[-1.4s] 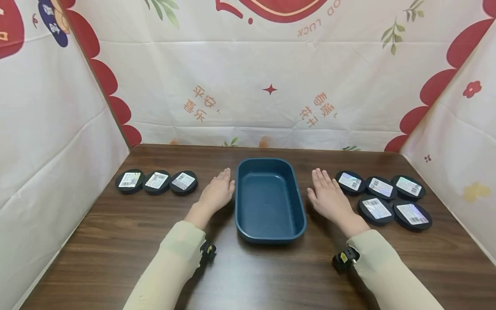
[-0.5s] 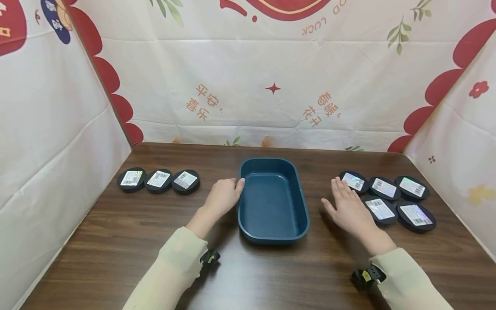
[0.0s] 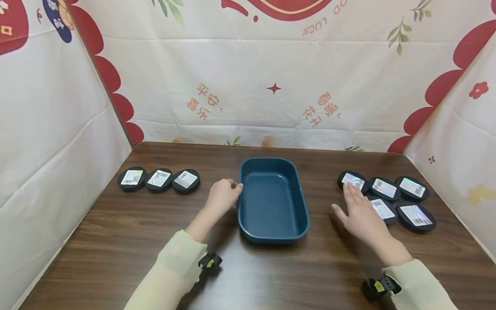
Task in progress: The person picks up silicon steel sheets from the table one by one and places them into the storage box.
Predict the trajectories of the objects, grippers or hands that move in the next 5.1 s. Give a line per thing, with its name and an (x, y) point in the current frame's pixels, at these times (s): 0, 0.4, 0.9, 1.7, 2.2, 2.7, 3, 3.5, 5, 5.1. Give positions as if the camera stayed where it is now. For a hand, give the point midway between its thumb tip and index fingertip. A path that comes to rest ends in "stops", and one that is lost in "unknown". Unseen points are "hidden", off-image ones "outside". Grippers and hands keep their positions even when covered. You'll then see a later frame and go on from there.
right hand: (347, 195) (359, 197) (393, 204) (431, 213) (440, 220) (442, 221) (442, 219) (439, 221) (430, 216) (431, 217)

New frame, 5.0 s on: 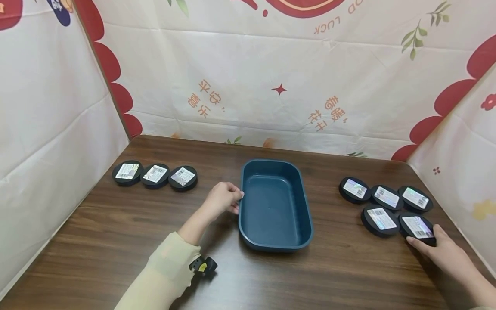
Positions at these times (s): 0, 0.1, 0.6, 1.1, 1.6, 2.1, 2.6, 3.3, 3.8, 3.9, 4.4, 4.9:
black disc with white label: (418, 228) (417, 228) (418, 228) (417, 228) (419, 227) (419, 227) (427, 231) (426, 223) (396, 208) (388, 205) (352, 198) (330, 199)
right hand: (434, 228) (434, 229) (434, 229) (433, 228) (433, 227) (433, 228) (442, 233) (440, 223) (410, 209) (400, 207) (363, 199) (341, 199)

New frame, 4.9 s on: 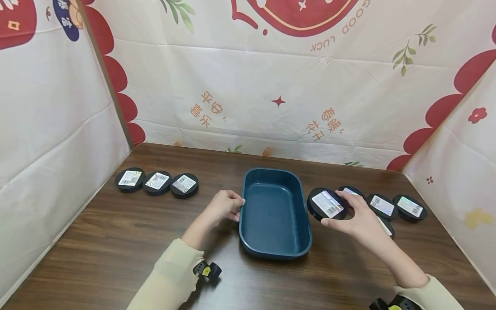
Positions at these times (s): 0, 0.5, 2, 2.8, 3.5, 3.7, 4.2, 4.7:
black disc with white label: (327, 205) (299, 208) (271, 225) stops
right hand: (338, 205) (309, 208) (282, 227) (279, 233) (281, 233) (281, 234) (281, 232) (278, 227)

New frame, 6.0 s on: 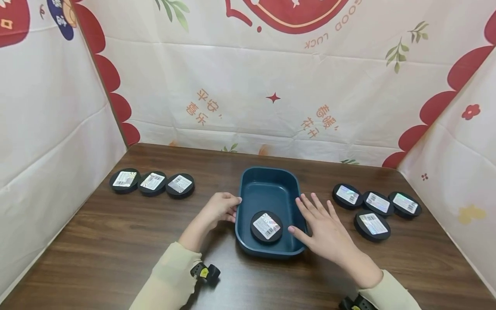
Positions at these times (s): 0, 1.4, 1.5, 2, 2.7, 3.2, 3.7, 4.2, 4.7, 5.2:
right hand: (300, 214) (326, 214) (327, 214) (333, 220) (344, 221) (355, 221) (365, 218) (370, 219) (376, 218) (380, 220)

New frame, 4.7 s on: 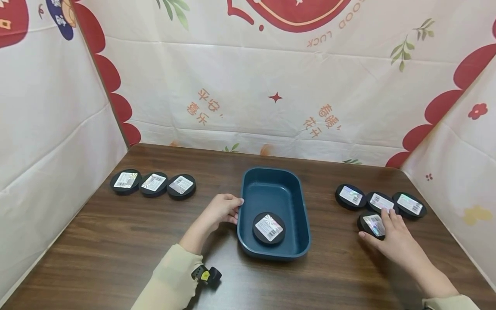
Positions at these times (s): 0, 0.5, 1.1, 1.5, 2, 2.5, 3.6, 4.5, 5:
black disc with white label: (376, 226) (375, 226) (375, 224) (375, 225) (377, 225) (380, 223) (371, 216) (358, 210) (342, 208)
right hand: (380, 220) (384, 222) (385, 225) (386, 226) (387, 227) (388, 224) (380, 218) (364, 211) (349, 209)

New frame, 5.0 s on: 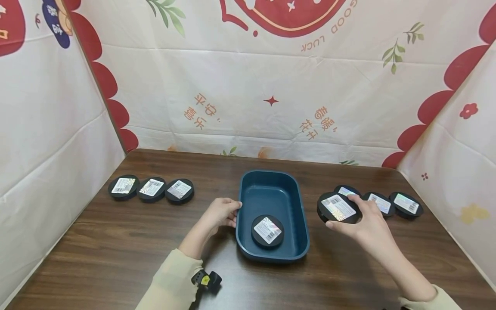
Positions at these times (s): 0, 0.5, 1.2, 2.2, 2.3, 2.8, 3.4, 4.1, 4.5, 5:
black disc with white label: (338, 208) (319, 210) (295, 217) (274, 221) (273, 221) (268, 224) stops
right hand: (346, 209) (325, 210) (303, 217) (283, 222) (282, 222) (277, 226) stops

